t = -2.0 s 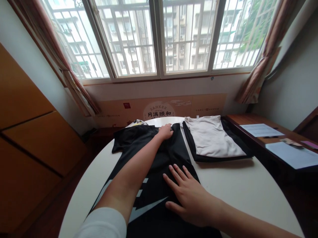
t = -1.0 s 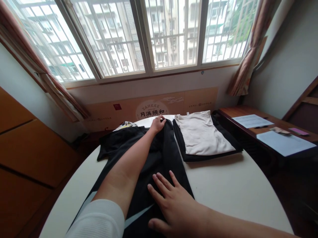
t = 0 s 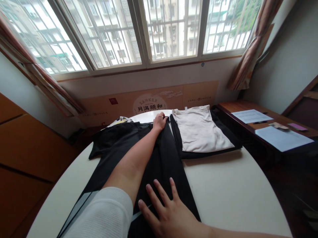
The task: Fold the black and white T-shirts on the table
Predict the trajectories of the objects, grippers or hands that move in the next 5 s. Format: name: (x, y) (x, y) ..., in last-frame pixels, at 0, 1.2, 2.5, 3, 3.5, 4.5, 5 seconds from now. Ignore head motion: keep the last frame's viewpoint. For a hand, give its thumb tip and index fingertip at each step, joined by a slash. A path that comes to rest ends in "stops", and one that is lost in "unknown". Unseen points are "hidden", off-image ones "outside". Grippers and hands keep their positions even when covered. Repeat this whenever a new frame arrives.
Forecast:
black Nike T-shirt: (149, 172) (138, 179) (134, 201) (135, 196) (137, 184) (138, 186) (141, 176)
left hand: (167, 117)/(166, 117) (169, 132)/(167, 126) (155, 165)/(161, 163) (154, 159)/(152, 147) (137, 153)/(138, 146) (143, 154)/(141, 155) (160, 136)/(157, 129)
right hand: (147, 231)/(137, 204) outside/(139, 194) outside outside outside/(129, 224) outside/(130, 224) (145, 236)/(131, 221)

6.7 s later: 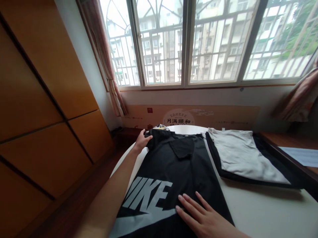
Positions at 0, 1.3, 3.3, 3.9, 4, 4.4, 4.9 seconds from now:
black Nike T-shirt: (169, 178) (202, 177) (191, 183) (199, 192) (191, 183) stops
left hand: (152, 136)/(146, 129) (179, 197)/(175, 193) unknown
right hand: (188, 224)/(175, 209) (206, 182)/(199, 170) (176, 141)/(176, 137) (178, 140)/(178, 136) (178, 140)/(178, 136) (179, 139)/(179, 134) (191, 137)/(194, 134)

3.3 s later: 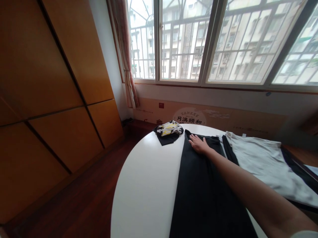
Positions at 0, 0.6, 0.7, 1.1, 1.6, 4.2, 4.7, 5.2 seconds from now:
black Nike T-shirt: (204, 185) (211, 195) (203, 184) (204, 183) (204, 183) (217, 172) (217, 172) (220, 182)
right hand: (189, 140)/(189, 135) (191, 139)/(191, 134) (192, 139)/(191, 134) (192, 138)/(193, 133) (206, 138)/(209, 135) (225, 226)/outside (225, 198)/(245, 220) (230, 216)/(231, 228)

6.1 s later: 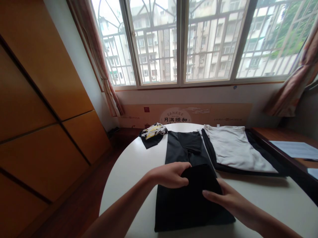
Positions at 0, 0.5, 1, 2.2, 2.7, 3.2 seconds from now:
black Nike T-shirt: (191, 188) (189, 200) (199, 185) (192, 174) (191, 168) (191, 165)
left hand: (185, 185)/(191, 179) (189, 206)/(193, 203) (205, 232)/(203, 218) (174, 150)/(171, 153) (168, 138)/(168, 138) (168, 139)/(167, 138)
right hand: (203, 189)/(197, 185) (214, 232)/(197, 210) unknown

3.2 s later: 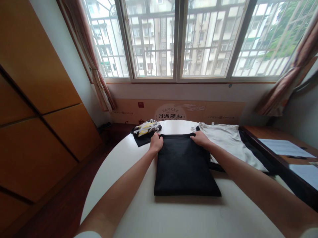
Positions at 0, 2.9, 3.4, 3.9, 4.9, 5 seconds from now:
black Nike T-shirt: (184, 164) (181, 196) (177, 193) (187, 187) (234, 144) (234, 144)
left hand: (161, 137)/(161, 136) (170, 162)/(170, 156) (152, 165)/(152, 162) (168, 152)/(166, 151) unknown

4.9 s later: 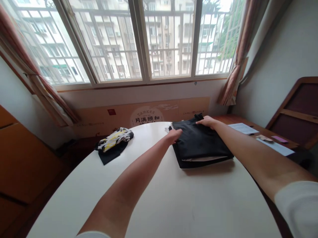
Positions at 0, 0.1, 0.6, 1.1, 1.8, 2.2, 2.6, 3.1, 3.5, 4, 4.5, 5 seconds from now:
black T-shirt with white and yellow print: (114, 143) (114, 143) (114, 143) (114, 143) (117, 152) (135, 174) (137, 177) (132, 178) (138, 186) (151, 213) (156, 214) (164, 200)
right hand: (195, 122)/(198, 121) (195, 125)/(198, 123) (204, 129)/(205, 127) (178, 156)/(178, 144) (167, 177)/(162, 170) (160, 189)/(155, 177) (158, 199)/(152, 194) (168, 187)/(168, 189) (165, 212)/(169, 211) (160, 188)/(159, 188) (167, 203)/(162, 184) (183, 199)/(171, 174)

